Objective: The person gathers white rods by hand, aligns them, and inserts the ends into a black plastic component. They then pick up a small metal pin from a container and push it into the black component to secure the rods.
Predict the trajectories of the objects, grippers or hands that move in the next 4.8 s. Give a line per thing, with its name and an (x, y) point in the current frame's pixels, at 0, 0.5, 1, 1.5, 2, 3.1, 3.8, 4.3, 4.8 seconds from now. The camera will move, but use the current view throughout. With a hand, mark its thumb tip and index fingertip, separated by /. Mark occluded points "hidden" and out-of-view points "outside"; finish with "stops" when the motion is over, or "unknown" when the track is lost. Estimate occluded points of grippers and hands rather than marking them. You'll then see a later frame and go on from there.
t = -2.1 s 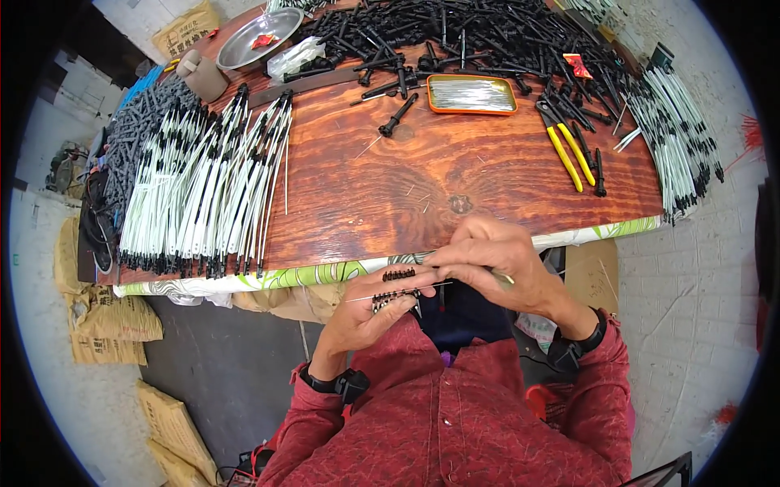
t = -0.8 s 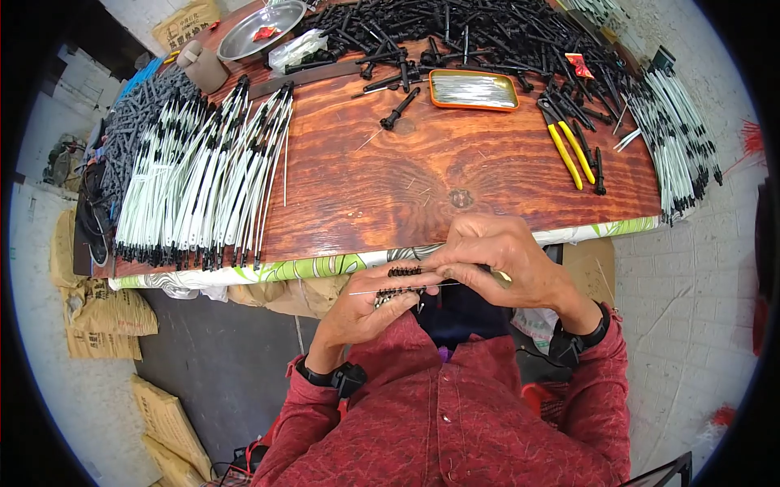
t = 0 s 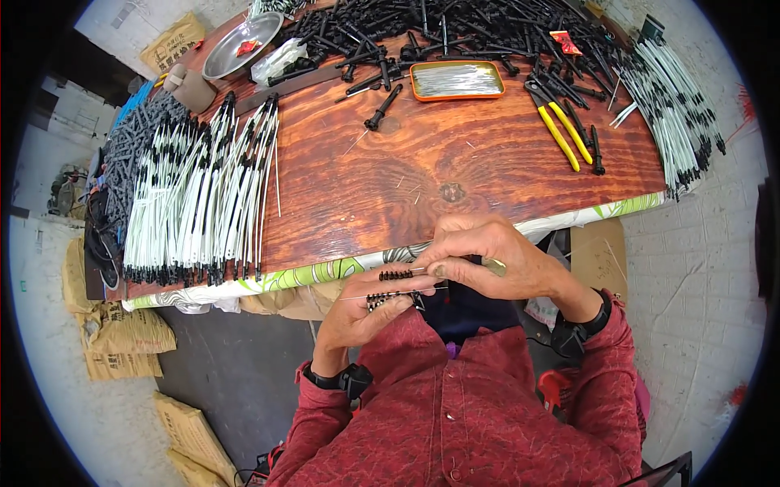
bundle of white rods with black tips: (395, 290) (395, 288) (398, 291) (398, 286) (399, 286) (409, 277) (418, 282) (412, 277) (402, 278)
thin metal wire pin: (392, 293) (392, 292) (391, 296) (389, 291) (391, 290) (400, 278) (417, 281) (401, 272) (401, 270)
left hand: (412, 304)/(430, 279) (412, 302)/(428, 280) (412, 304)/(432, 285) (410, 300)/(425, 280) (413, 299)/(427, 280) (420, 285)/(430, 262) (429, 288)/(434, 271) (424, 283)/(431, 274) (414, 282)/(426, 276)
right hand: (440, 272)/(423, 263) (441, 271)/(419, 261) (439, 274)/(421, 263) (433, 274)/(419, 260) (435, 271)/(417, 258) (443, 261)/(442, 251) (443, 269)/(448, 267) (443, 258)/(441, 250) (438, 264)/(439, 254)

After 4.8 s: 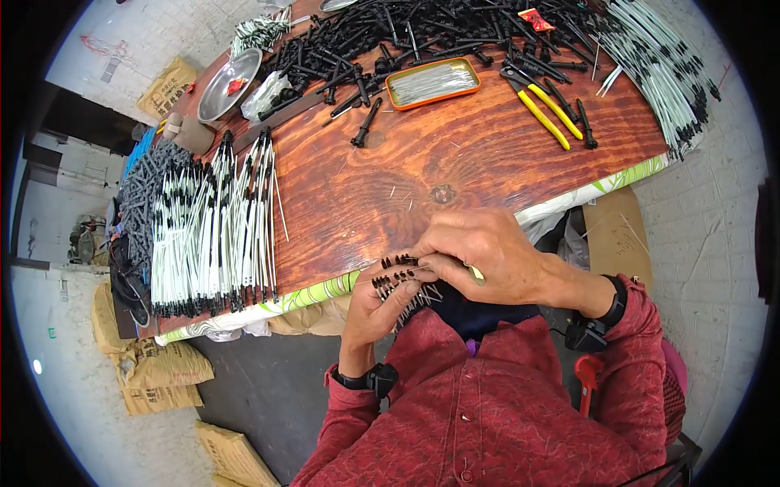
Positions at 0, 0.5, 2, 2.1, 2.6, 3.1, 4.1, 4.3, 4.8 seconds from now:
thin metal wire pin: (397, 275) (398, 275) (390, 293) (390, 294) (388, 298) stops
left hand: (416, 285)/(428, 278) (417, 284)/(426, 275) (424, 298)/(431, 292) (424, 299)/(434, 294) (422, 306)/(435, 296) (419, 304)/(430, 293) (427, 297)/(428, 291) (427, 296)/(432, 291) (426, 306)/(435, 303)
right hand: (432, 265)/(431, 255) (431, 266)/(430, 256) (417, 275)/(417, 262) (418, 276)/(418, 263) (419, 281)/(420, 266) (415, 272)/(412, 260) stops

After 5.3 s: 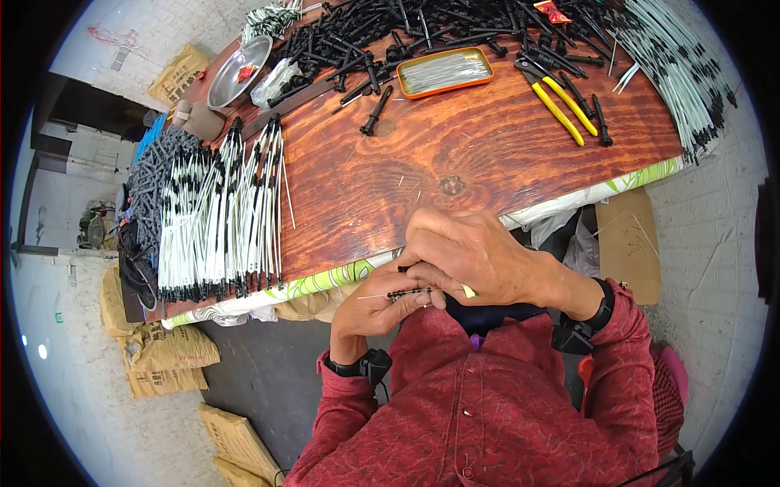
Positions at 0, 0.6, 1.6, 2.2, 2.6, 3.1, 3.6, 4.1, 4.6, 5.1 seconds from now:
bundle of white rods with black tips: (408, 292) (406, 276) (394, 271) (394, 270) (393, 270) (396, 272) (395, 298) (405, 291) (410, 280) (408, 283)
thin metal wire pin: (395, 295) (390, 281) (382, 265) (379, 269) (378, 267) (384, 270) hidden hidden hidden hidden
left hand: (431, 301)/(444, 294) (426, 288)/(433, 289) (404, 273)/(414, 277) (412, 273)/(417, 277) (408, 265)/(419, 270) (415, 273)/(423, 265) (396, 286)/(416, 281) (382, 254)/(404, 241) (389, 235)/(398, 210) (379, 239)/(362, 197)
right hand: (417, 273)/(417, 258) (443, 255)/(448, 247) (427, 240)/(427, 233) (423, 243)/(419, 238) (421, 244)/(414, 234) (416, 261)/(407, 249) (414, 332)/(395, 285) (410, 310)/(399, 288) (398, 287)/(392, 295) (392, 291)/(389, 293)

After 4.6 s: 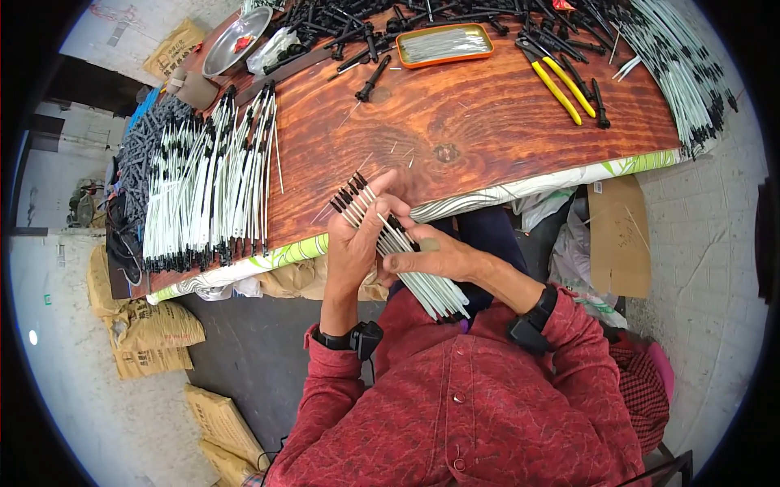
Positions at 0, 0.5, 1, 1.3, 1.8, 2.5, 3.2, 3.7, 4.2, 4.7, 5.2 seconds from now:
bundle of white rods with black tips: (400, 250) (398, 253) (406, 246) (404, 256) (392, 253) (391, 273) (387, 282) (385, 225) (415, 188) (410, 188) (402, 162)
thin metal wire pin: hidden hidden hidden hidden hidden hidden hidden hidden (352, 239) (357, 243) (373, 221)
left hand: (380, 201)/(391, 177) (370, 203)/(354, 162) (367, 225)/(297, 184) (360, 241)/(341, 202) (381, 221)/(400, 225) (366, 236)/(397, 251) (317, 236)/(351, 264) (284, 352)/(353, 371) (400, 238)/(422, 256) (413, 240)/(435, 256) (425, 218)/(439, 196)
right hand: (388, 256)/(380, 266) (381, 261)/(377, 264) (391, 259)/(386, 263) (391, 267)/(391, 274) (382, 279)/(367, 208) (432, 260)/(397, 253) (437, 282)/(422, 301) (410, 276)/(409, 279) (470, 201)/(457, 212) (432, 117)/(401, 120) (439, 209)/(413, 194)

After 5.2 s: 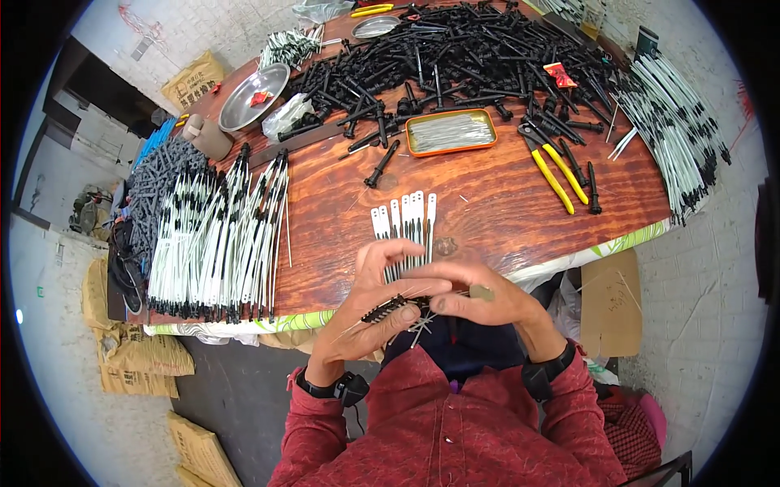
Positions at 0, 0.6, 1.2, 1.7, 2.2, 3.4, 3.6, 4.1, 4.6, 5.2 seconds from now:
bundle of white rods with black tips: (405, 258) (407, 249) (401, 258) (404, 251) (401, 246) (402, 244) (401, 243) (402, 242) (415, 261) (406, 264)
thin metal wire pin: (375, 314) hidden hidden (404, 311) (414, 325) (412, 320) (409, 322) (412, 324) (421, 343) (427, 352)
left hand: (422, 317)/(435, 292) (416, 298)/(446, 265) (408, 307)/(427, 234) (419, 361)/(437, 255) (426, 360)/(444, 268) (432, 328)/(425, 274) (430, 329)/(426, 277) (429, 323)/(427, 279) (438, 329)/(441, 313) (426, 345)/(435, 319)
right hand: (435, 302)/(412, 284) (395, 331)/(382, 305) (395, 309)/(387, 296) (405, 329)/(398, 312) (407, 338)/(395, 306) (410, 342)/(387, 303) (412, 344)/(384, 305) (406, 340)/(383, 299) (403, 198)/(382, 210) (385, 233)/(373, 258)

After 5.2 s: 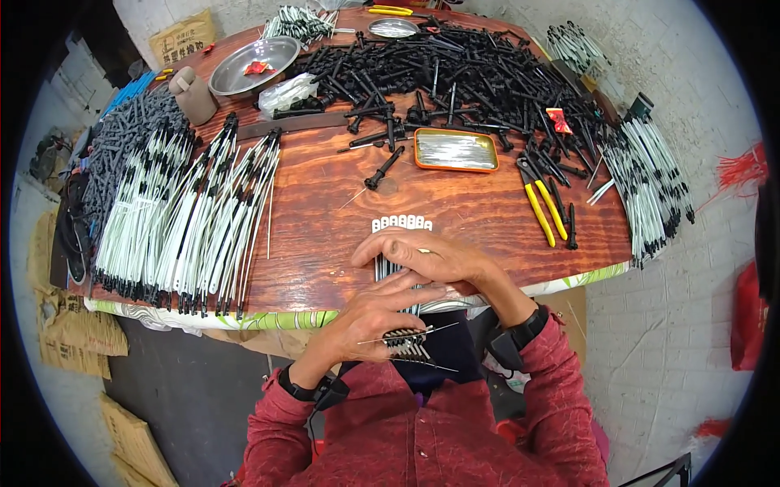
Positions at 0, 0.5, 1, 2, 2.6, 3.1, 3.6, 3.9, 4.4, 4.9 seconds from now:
small metal pin: hidden hidden hidden hidden (432, 247) (427, 254) (425, 254) (422, 249) (412, 243) (409, 244)
right hand: (396, 236)/(363, 259) (443, 170)/(397, 206) (406, 222)/(384, 236) (471, 145)/(473, 142) (463, 252)/(446, 240) (463, 267)/(441, 250) (456, 266)/(437, 250) (450, 264)/(435, 249) (444, 260)/(428, 243) (443, 259)/(427, 243)

